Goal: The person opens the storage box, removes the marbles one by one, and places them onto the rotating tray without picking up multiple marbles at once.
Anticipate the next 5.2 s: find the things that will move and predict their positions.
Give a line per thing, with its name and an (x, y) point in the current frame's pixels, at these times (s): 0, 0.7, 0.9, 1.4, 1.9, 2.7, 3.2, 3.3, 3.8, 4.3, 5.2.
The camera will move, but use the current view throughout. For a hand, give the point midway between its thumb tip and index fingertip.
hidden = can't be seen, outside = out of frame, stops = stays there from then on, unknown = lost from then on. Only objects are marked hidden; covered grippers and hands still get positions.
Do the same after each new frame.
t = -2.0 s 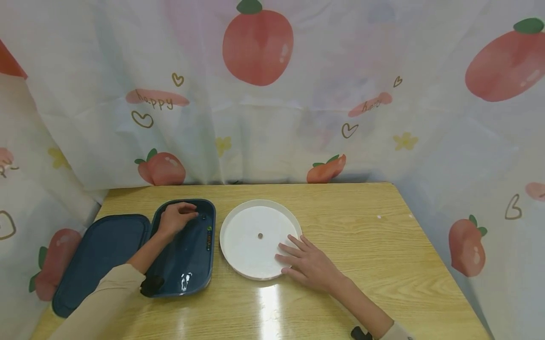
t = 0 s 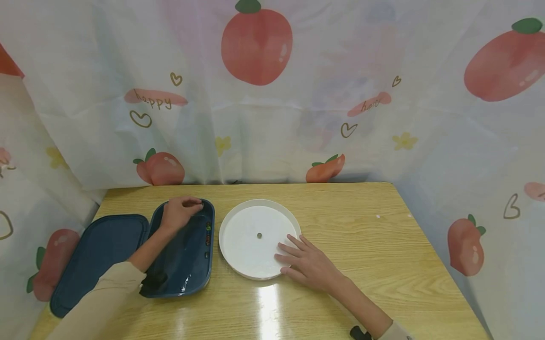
green glass marble: (203, 204) (233, 203) (245, 208) (254, 211) (259, 218) (256, 226) (256, 227) stops
left hand: (213, 203) (243, 204) (254, 208) (264, 212) (270, 218) (266, 225) (266, 226) (266, 226) (266, 226) (266, 224) (245, 208)

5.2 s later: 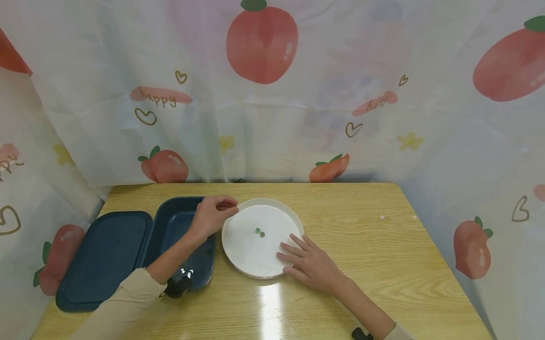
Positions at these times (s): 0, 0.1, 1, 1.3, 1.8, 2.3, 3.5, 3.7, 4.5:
dark glass marble: hidden hidden hidden hidden (211, 221) (211, 222) (210, 215) (209, 209) (240, 201)
left hand: (248, 207) (241, 206) (221, 210) (221, 214) (223, 219) (223, 220) (221, 214) (220, 208) (250, 201)

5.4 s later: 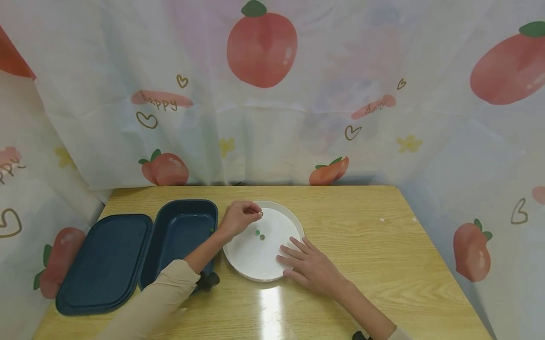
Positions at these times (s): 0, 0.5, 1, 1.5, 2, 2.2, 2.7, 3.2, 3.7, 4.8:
dark glass marble: (261, 213) (260, 218) (259, 221) stops
left hand: (272, 214) (271, 218) (270, 219) (269, 222) (270, 223) (270, 223) (270, 223) (270, 223) (271, 217) (233, 211)

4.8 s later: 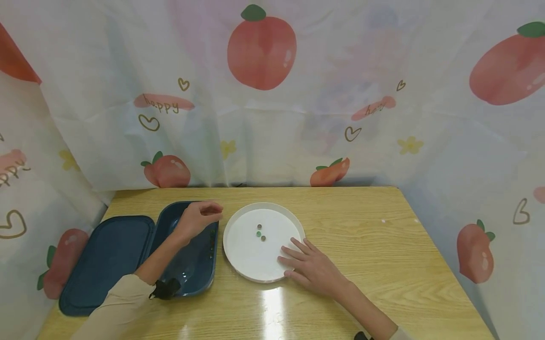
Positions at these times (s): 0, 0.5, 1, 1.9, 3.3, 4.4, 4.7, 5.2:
yellow-green glass marble: (213, 232) (213, 232) (213, 232) (212, 231) (214, 215) (267, 216) (265, 218) (258, 220)
left hand: (233, 212) (226, 218) (223, 224) (222, 229) (225, 215) (276, 215) (275, 218) (269, 220)

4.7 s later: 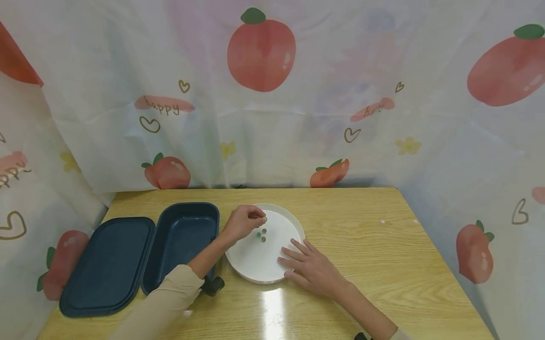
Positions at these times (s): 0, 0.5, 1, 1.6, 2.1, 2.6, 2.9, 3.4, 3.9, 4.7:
yellow-green glass marble: (265, 219) (258, 221) (258, 225) (258, 227) (259, 227) (254, 234) stops
left hand: (275, 218) (269, 221) (267, 225) (268, 226) (268, 226) (266, 222) (265, 216) (251, 209) (228, 218) (223, 230)

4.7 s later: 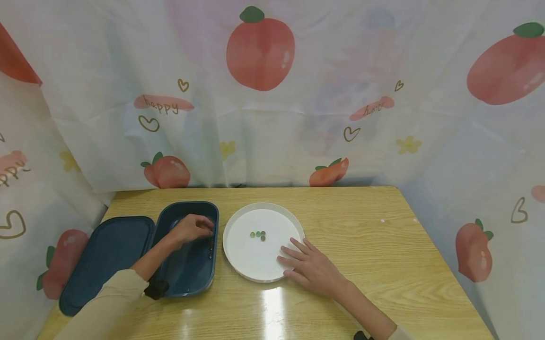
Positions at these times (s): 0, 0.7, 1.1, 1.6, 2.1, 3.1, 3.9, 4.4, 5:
reddish glass marble: (212, 236) (212, 236) (211, 236) (210, 231) (209, 217) (244, 209) (260, 214) (262, 218) (260, 222)
left hand: (223, 230) (222, 234) (222, 235) (221, 229) (220, 217) (253, 209) (270, 213) (273, 217) (271, 221)

